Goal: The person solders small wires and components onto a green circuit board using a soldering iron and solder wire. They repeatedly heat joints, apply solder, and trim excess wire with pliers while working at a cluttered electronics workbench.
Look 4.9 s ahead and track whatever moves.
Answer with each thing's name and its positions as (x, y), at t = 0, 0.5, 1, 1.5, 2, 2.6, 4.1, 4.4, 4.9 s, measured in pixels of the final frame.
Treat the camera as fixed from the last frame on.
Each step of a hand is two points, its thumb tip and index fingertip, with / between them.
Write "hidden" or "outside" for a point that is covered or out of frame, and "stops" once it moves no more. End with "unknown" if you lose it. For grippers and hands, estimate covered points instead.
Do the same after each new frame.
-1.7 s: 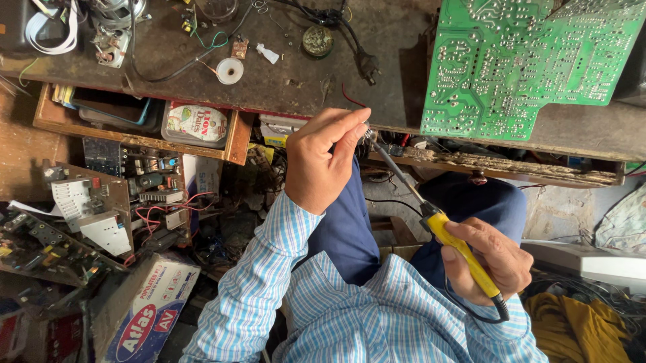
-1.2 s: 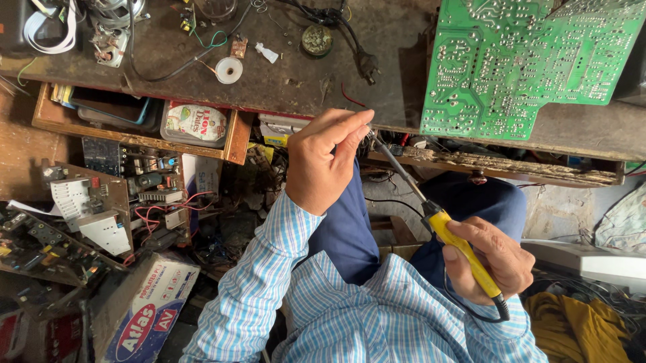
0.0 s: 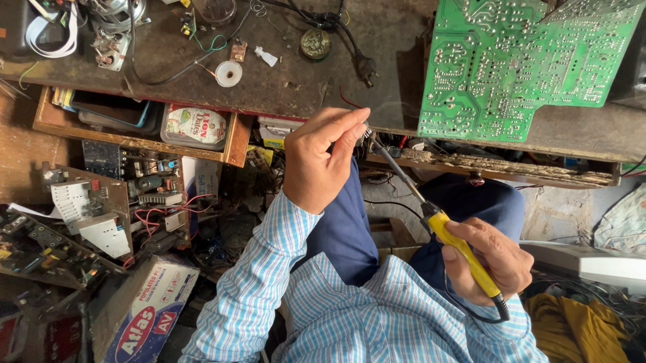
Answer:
yellow-handled soldering iron: (438, 222) (440, 219) (440, 217) (383, 169) (349, 132) (354, 154) (341, 146) stops
small multi-pin electronic component: (366, 131) (369, 132) (368, 130) (278, 132) (243, 112) (287, 92) (286, 97) stops
left hand: (362, 123)/(364, 109) (364, 125)/(367, 112) (364, 122)/(367, 109) (272, 134)/(268, 114) (232, 113)/(237, 108) (281, 85)/(282, 97) stops
right hand: (449, 239)/(461, 221) (451, 236)/(461, 217) (450, 234)/(460, 215) (399, 183)/(401, 166) (359, 141)/(361, 131) (365, 170)/(370, 151) (349, 158)/(355, 141) stops

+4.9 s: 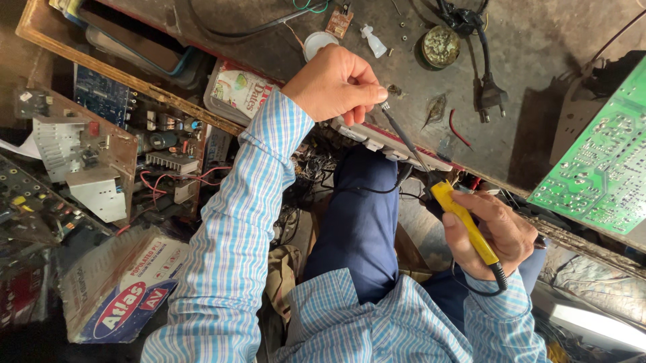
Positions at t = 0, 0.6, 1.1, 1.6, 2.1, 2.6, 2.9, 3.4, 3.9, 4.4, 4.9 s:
yellow-handled soldering iron: (442, 192) (447, 189) (451, 187) (449, 186) (459, 188) (452, 185) (460, 189) (452, 185) (459, 191) (450, 186) (453, 188)
right hand: (449, 213)/(461, 192) (458, 209)/(469, 189) (465, 206)/(475, 188) (461, 205)/(473, 185) (470, 206)/(480, 191) (465, 203)/(476, 183) (471, 205)/(480, 190) (467, 205)/(477, 187) (470, 208)/(480, 192) (463, 204)/(474, 184) (464, 207)/(475, 191)

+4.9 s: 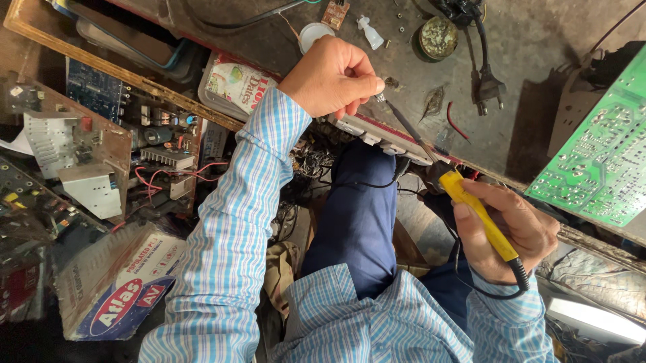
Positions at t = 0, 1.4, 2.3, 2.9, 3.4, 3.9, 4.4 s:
yellow-handled soldering iron: (451, 182) (449, 180) (540, 281) (572, 352) outside (581, 362) (576, 353)
small multi-pin electronic component: (380, 97) (379, 95) (416, 152) (516, 190) (548, 232) (546, 235) (559, 246)
left hand: (380, 83)/(368, 93) (380, 82)/(368, 93) (413, 138)/(416, 136) (515, 189)/(515, 176) (547, 230)/(552, 215) (547, 234)/(550, 217) (560, 241)/(569, 229)
right hand: (462, 200)/(473, 184) (461, 198)/(472, 181) (555, 303)/(558, 292) outside outside outside outside

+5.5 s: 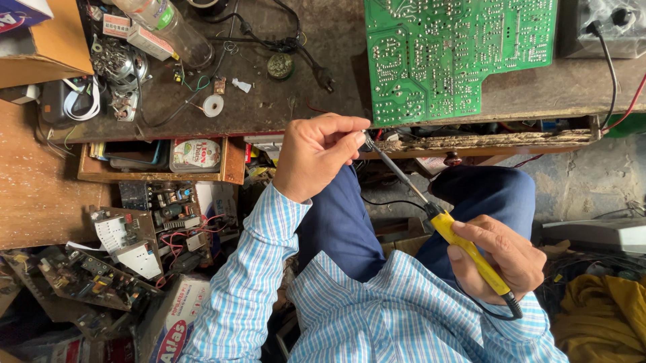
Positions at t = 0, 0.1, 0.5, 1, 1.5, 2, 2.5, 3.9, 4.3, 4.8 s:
yellow-handled soldering iron: (442, 222) (442, 221) (449, 222) (441, 220) (443, 222) (444, 222) (443, 222) (504, 208) (550, 176) (551, 220)
small multi-pin electronic component: (366, 138) (367, 138) (359, 131) (365, 137) (365, 136) (368, 136) (366, 134) (362, 127) (363, 122) (297, 151)
left hand: (360, 136)/(367, 125) (361, 137)/(368, 125) (354, 127)/(359, 117) (361, 132)/(367, 122) (359, 129)/(365, 119) (362, 130)/(369, 120) (360, 127)/(365, 117) (351, 124)/(358, 115) (349, 120)/(356, 112) (288, 159)/(291, 148)
right hand: (454, 237)/(462, 220) (455, 238)/(463, 220) (461, 238)/(471, 219) (454, 235)/(463, 218) (456, 237)/(465, 219) (456, 237)/(465, 220) (458, 237)/(466, 220) (514, 234)/(525, 223) (547, 225)/(554, 199) (511, 232)/(546, 230)

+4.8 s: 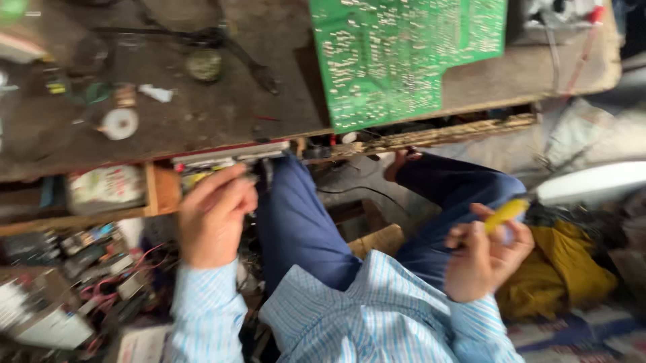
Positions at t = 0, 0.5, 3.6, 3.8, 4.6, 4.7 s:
small multi-pin electronic component: (249, 176) (225, 159) (226, 135) stops
wooden tool drawer with chipped front: (422, 136) (422, 136) (422, 136) (422, 136) (415, 148) (416, 162)
left hand: (239, 185)/(240, 170) (217, 164)/(218, 153) (314, 251)/(292, 279) (321, 254)/(297, 273) (322, 197)/(327, 185) (322, 222)/(328, 214)
right hand: (479, 223)/(509, 218) (376, 135)/(381, 134) unknown

